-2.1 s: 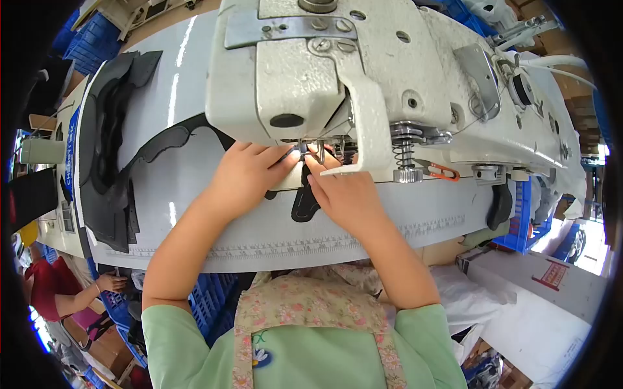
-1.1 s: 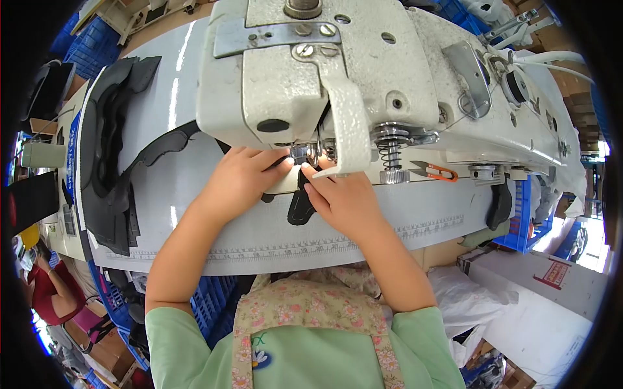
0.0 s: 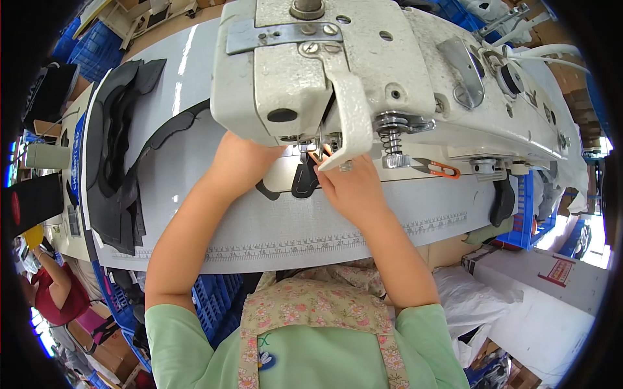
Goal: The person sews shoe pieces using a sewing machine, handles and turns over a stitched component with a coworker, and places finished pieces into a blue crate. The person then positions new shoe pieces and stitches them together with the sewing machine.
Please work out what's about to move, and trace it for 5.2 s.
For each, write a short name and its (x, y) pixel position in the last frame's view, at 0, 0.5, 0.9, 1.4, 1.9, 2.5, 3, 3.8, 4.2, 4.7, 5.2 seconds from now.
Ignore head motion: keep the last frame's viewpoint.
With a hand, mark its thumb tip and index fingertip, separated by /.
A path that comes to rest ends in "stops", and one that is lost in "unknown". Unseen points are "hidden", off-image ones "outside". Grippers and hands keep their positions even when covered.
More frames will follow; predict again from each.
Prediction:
black shoe upper with stitched heel piece: (188, 118) (189, 116) (189, 118) (193, 117) (171, 127) (180, 122) (209, 172) (210, 160) stops
left hand: (283, 143)/(284, 127) (279, 144)/(283, 127) (277, 147)/(279, 128) (276, 147)/(280, 131) (218, 156)/(228, 132) (165, 222)/(181, 209) (251, 233)/(271, 200) (276, 201)/(294, 166) (276, 203)/(297, 167) (277, 202)/(298, 166) (279, 193)/(295, 161)
right hand: (319, 171)/(327, 169) (322, 170)/(328, 168) (321, 170)/(327, 169) (322, 175)/(328, 171) (323, 172)/(320, 159) (243, 279)/(244, 240) (273, 205)/(265, 208) (318, 188)/(312, 168) (319, 189)/(311, 170) (319, 186)/(313, 168) (317, 179)/(321, 172)

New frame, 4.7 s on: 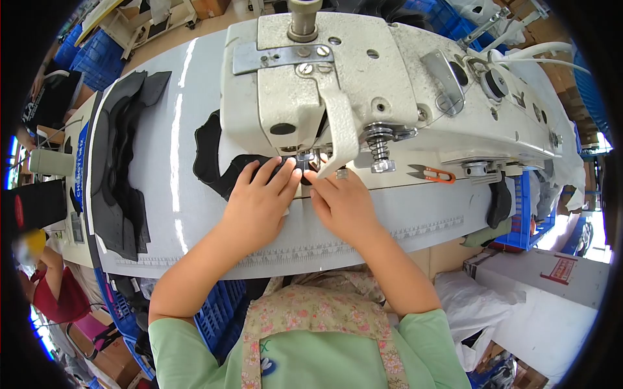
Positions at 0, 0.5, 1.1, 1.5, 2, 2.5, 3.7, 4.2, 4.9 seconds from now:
black shoe upper with stitched heel piece: (214, 171) (216, 170) (215, 167) (215, 166) (215, 167) (215, 167) (215, 166) (214, 162) (215, 154)
left hand: (278, 209)/(298, 175) (280, 201)/(295, 170) (279, 198)/(292, 169) (281, 199)/(292, 172) (281, 200)/(289, 177) (279, 201)/(295, 166) (281, 198)/(292, 168) (281, 188)/(290, 168) (278, 180)/(284, 164)
right hand: (318, 194)/(312, 177) (316, 187)/(320, 181) (315, 186)/(321, 184) (314, 188)/(321, 185) (314, 191)/(322, 192) (317, 189)/(311, 173) (316, 189)/(321, 183) (318, 190)/(327, 181) (316, 185)/(328, 183)

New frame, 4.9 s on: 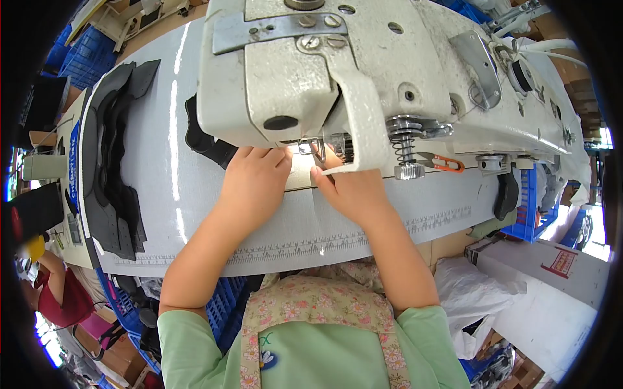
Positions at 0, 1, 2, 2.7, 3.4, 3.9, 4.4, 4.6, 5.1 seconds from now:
black shoe upper with stitched heel piece: (208, 146) (208, 142) (238, 202) (245, 238) (252, 247) (255, 238) (256, 247) (255, 255) (254, 265)
left hand: (277, 171)/(284, 153) (276, 173)/(285, 153) (237, 289)/(240, 272) (243, 277)/(243, 268) (249, 278)/(243, 276) (259, 285)/(256, 286) (260, 291)/(260, 287) (254, 295)/(256, 286) (190, 280)/(183, 266)
right hand: (319, 175)/(332, 173) (319, 176)/(331, 171) (266, 235)/(248, 222) (267, 275)/(256, 251) (268, 287)/(268, 269) (281, 285)/(277, 263) (311, 264)/(300, 251) (315, 265)/(305, 252) (322, 263)/(312, 248)

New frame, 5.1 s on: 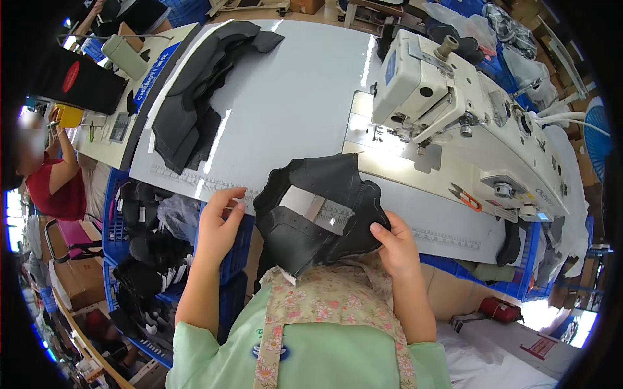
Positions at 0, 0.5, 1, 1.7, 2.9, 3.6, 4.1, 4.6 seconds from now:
black shoe upper with stitched heel piece: (316, 209) (310, 217) (158, 208) (92, 159) (105, 141) stops
long black shoe upper with white edge: (190, 92) (190, 92) (190, 92) (190, 92) (202, 79) (194, 31) (279, 133) (266, 140)
small black heel piece: hidden hidden hidden hidden hidden (516, 239) (527, 244) (409, 202)
left hand: (240, 205)/(243, 190) (265, 229)/(250, 199) (122, 238)/(117, 214) (87, 175)/(93, 173) (220, 55)/(206, 44) (170, 38)/(174, 22) (242, 150)/(262, 132) (326, 197)/(345, 158)
right hand: (373, 226)/(366, 214) (359, 231)/(355, 217) (279, 239)/(265, 220) (302, 193)/(287, 187) (304, 192)/(286, 184) (516, 243)/(521, 246) (526, 245)/(525, 251) (408, 203)/(413, 198)

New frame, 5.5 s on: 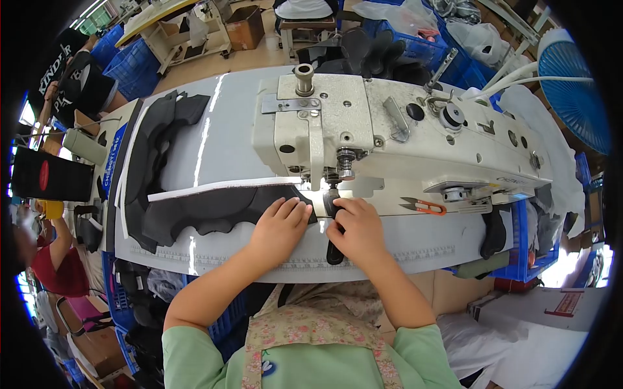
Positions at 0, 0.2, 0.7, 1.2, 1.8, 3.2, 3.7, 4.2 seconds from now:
long black shoe upper with white edge: (219, 206) (218, 201) (214, 193) stops
small black heel piece: (334, 226) (329, 226) (323, 229) (321, 231) (320, 232) hidden hidden hidden
left hand: (299, 228)/(310, 207) (297, 223)/(309, 206) (295, 225)/(309, 213) (294, 224)/(309, 212) (295, 224)/(309, 211) (287, 225)/(289, 221) unknown
right hand: (335, 224)/(341, 223) (330, 225)/(336, 223) (328, 229)/(328, 216) (325, 232)/(325, 219) (324, 234)/(324, 222) (316, 229)/(315, 216) unknown

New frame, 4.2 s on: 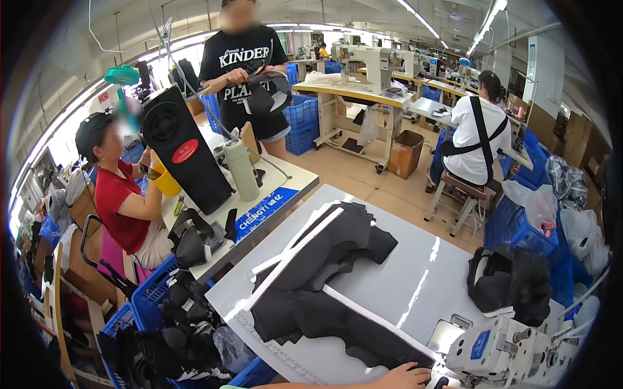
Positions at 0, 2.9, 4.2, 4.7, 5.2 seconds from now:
long black shoe upper with white edge: (341, 319) (350, 340) stops
black winged shoe piece with white stitching: hidden hidden (368, 336) (389, 318) (384, 317)
left hand: outside (277, 185)/(274, 184) (323, 321)/(338, 300) (372, 311)/(380, 307) (371, 316)/(383, 304)
right hand: outside outside (385, 346)/(389, 326) (398, 337)/(403, 316) (393, 334)/(396, 315)

